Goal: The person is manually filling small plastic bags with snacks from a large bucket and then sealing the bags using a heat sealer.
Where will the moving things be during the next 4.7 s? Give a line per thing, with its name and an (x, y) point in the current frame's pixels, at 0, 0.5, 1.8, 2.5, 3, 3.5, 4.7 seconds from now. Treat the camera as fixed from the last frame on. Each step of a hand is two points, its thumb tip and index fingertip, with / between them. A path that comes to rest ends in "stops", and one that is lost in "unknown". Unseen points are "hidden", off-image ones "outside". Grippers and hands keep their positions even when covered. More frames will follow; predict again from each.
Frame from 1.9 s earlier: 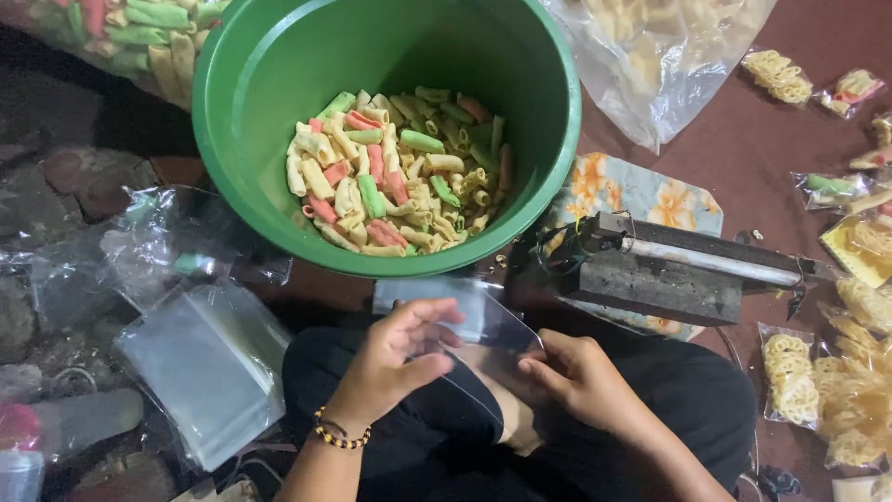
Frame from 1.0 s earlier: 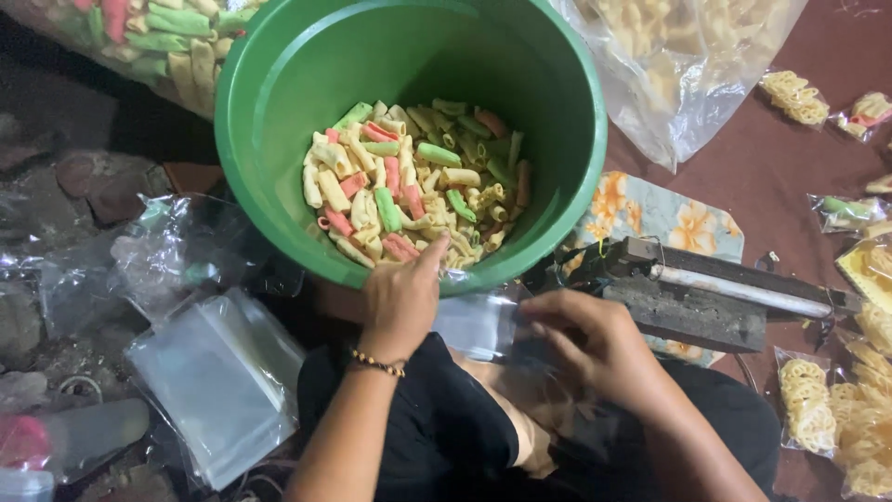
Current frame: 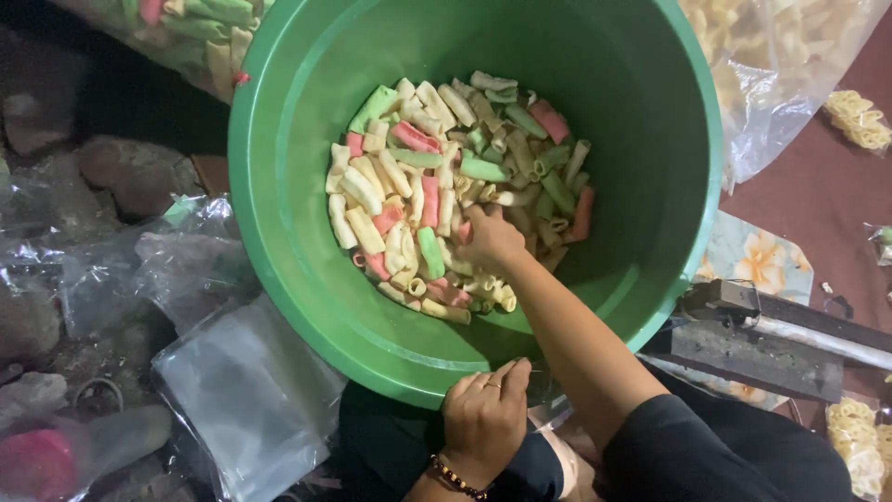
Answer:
small clear plastic bag: (546, 393) (559, 399) (602, 401) (546, 460) (600, 478) outside outside
handful of pink, green and cream snack tubes: hidden (504, 223) (698, 430) (734, 431) outside outside (683, 490)
left hand: (517, 383)/(523, 359) (509, 393)/(518, 373) outside/(583, 364) (507, 446)/(523, 387) (594, 455)/(622, 425) outside/(663, 453) outside/(652, 422)
right hand: (460, 254)/(469, 216) (498, 219)/(491, 219) (774, 465)/(681, 347) (806, 464)/(736, 353) outside/(758, 492) outside outside/(696, 466)

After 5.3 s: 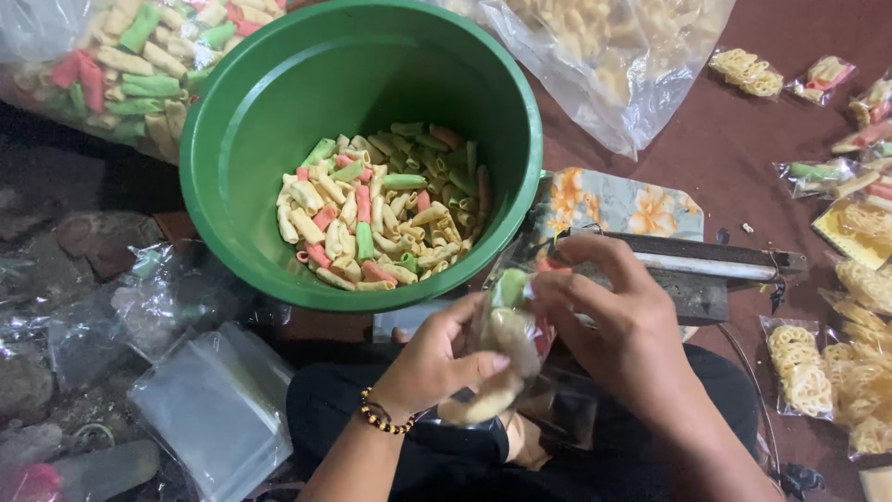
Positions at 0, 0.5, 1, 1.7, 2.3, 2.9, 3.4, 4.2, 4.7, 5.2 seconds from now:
small clear plastic bag: (495, 349) (520, 360) (574, 361) (636, 375) (640, 344) (628, 332) (628, 331) (620, 388) (550, 406) (591, 463)
handful of pink, green and cream snack tubes: (502, 349) (524, 353) (574, 357) (633, 372) (643, 344) (628, 332) (628, 332) (622, 385) (550, 405) (594, 466)
left hand: (500, 367)/(514, 312) (532, 380)/(532, 288) (535, 348)/(543, 328) (596, 377)/(608, 360) (623, 291)/(623, 291) (601, 266)/(602, 273) (603, 267)/(604, 275) (594, 349)/(601, 346) (502, 384)/(504, 321) (515, 449)/(495, 436)
right hand: (542, 301)/(539, 279) (591, 325)/(575, 304) (627, 347)/(623, 340) (686, 420)/(690, 408) (703, 296)/(693, 293) (681, 275)/(679, 277) (681, 276)/(680, 278) (641, 355)/(644, 353) (546, 474)/(540, 374) unknown

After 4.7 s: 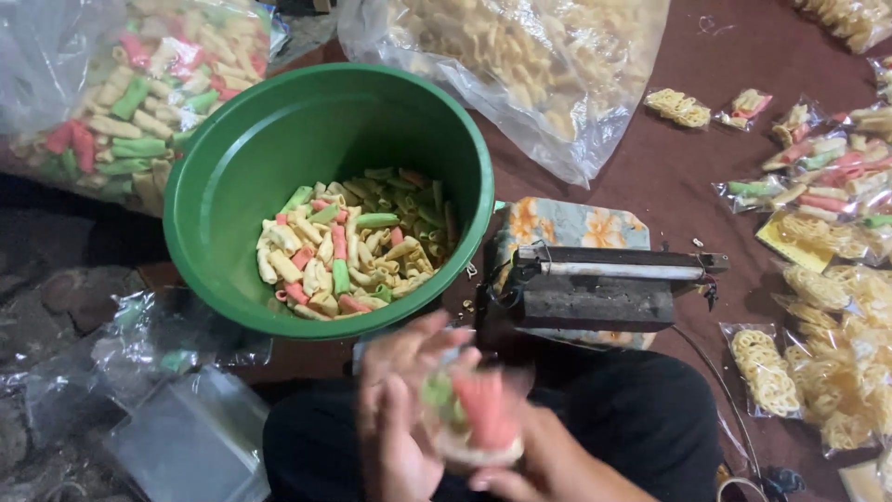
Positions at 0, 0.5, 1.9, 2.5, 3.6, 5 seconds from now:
green plastic bucket: (328, 199) (328, 199) (328, 199) (328, 199) (322, 207) (303, 212)
small clear plastic bag: (471, 416) (538, 477) hidden hidden hidden hidden
handful of pink, green and cream snack tubes: (471, 414) (541, 479) hidden hidden hidden hidden
small clear plastic bag: (541, 428) (541, 428) (519, 387) (362, 299) (394, 354) (354, 306)
left hand: (413, 394)/(421, 339) (466, 470)/(447, 458) (472, 407)/(465, 406) (331, 325)/(329, 312) (389, 359)/(380, 367) (365, 317)/(368, 322)

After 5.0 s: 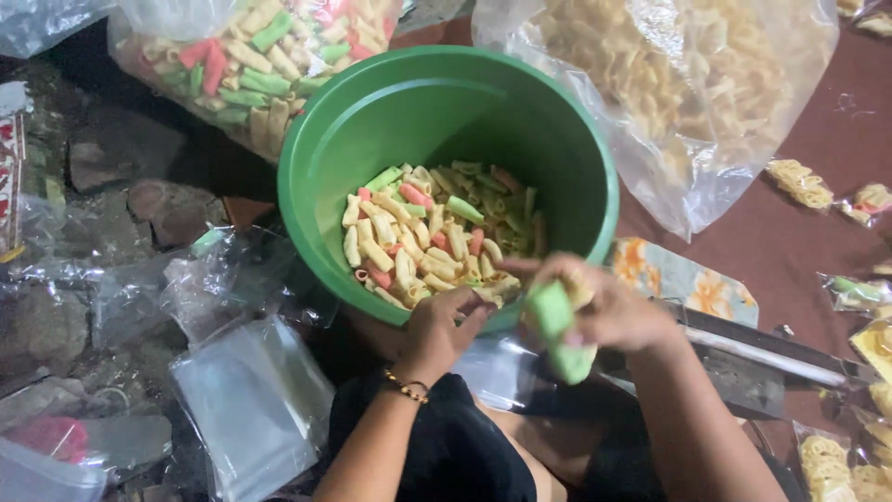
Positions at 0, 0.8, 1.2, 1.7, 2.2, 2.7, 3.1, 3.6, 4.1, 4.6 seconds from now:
small clear plastic bag: (491, 300) (527, 379) (540, 391) (522, 423) (567, 467) (576, 459) (601, 469) (576, 459) (559, 440) (545, 420)
handful of green and cream snack tubes: (557, 323) (675, 360) (666, 385) (654, 403) (656, 430) (626, 448) (630, 411) (594, 425) (567, 428) (541, 438)
left hand: (487, 311)/(485, 317) (519, 402)/(515, 366) (527, 418)/(518, 378) (523, 421)/(524, 364) (545, 445)/(560, 428) (574, 477)/(589, 444) (580, 462)/(596, 408) (556, 450)/(579, 393) (558, 454)/(580, 396) (561, 482)/(545, 364)
right hand: (555, 347)/(518, 280) (712, 352)/(667, 301) (687, 381)/(658, 329) (667, 409)/(651, 347) (673, 447)/(649, 369) (619, 476)/(605, 403) (625, 434)/(635, 361) (593, 452)/(584, 394) (581, 446)/(561, 382) (569, 473)/(569, 463)

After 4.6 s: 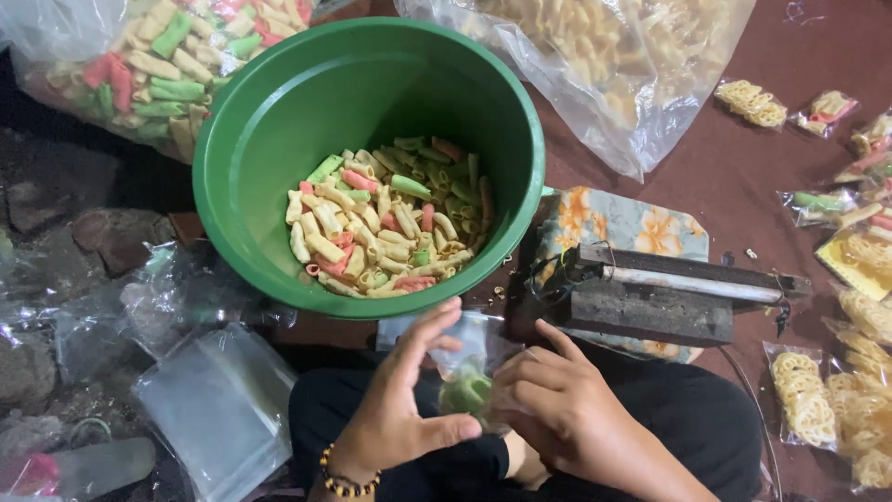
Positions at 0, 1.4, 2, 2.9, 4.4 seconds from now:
green plastic bucket: (368, 167) (391, 180) (386, 169) (377, 170) (377, 170)
small clear plastic bag: (471, 379) (499, 378) (485, 337) (474, 386) (467, 395)
handful of green and cream snack tubes: (468, 396) (500, 383) (479, 345) (467, 396) (463, 402)
single cream snack tube: hidden hidden hidden (484, 308) (480, 356)
left hand: (483, 434)/(469, 326) (473, 389)/(475, 378) (469, 362)/(457, 344) (474, 408)/(470, 372) (471, 403)/(468, 358)
right hand: (501, 425)/(497, 415) (431, 261)/(442, 253) (442, 224)/(428, 223) (547, 296)/(513, 300) (508, 337)/(502, 326)

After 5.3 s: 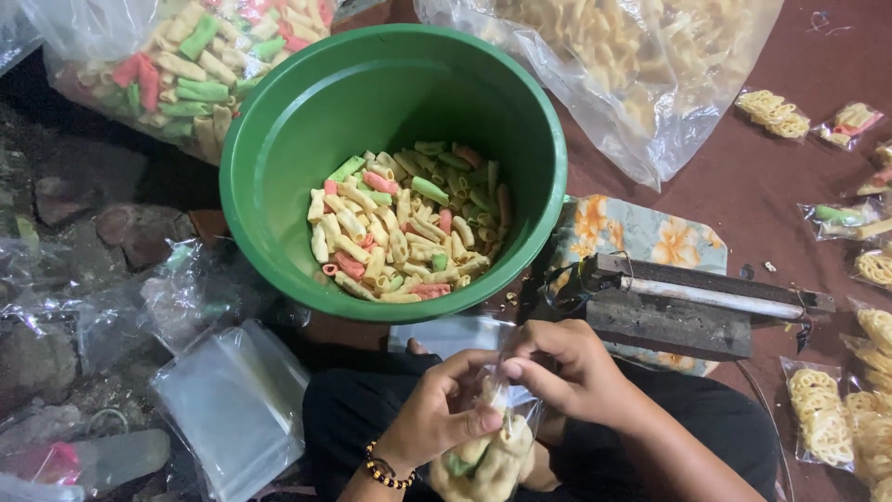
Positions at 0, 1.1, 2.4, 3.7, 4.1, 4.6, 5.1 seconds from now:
small clear plastic bag: (488, 443) (580, 419) (600, 388) (684, 422) (688, 408) (662, 373) (648, 364)
handful of green and cream snack tubes: (482, 457) (576, 435) (585, 393) (671, 423) (684, 404) (656, 390) (643, 379)
single cream snack tube: (492, 404) (579, 401) (583, 399) (666, 432) (672, 413) (661, 368) (648, 358)
left hand: (502, 425)/(509, 368) (614, 417)/(590, 344) (597, 434)/(592, 361) (632, 384)/(640, 366) (657, 395)/(674, 391) (639, 303)/(636, 303) (622, 291)/(622, 295)
right hand: (507, 370)/(522, 378) (621, 371)/(596, 354) (679, 396)/(703, 385) (751, 444)/(744, 414) (728, 451)/(720, 436) (721, 312)/(716, 316) (702, 304)/(698, 307)

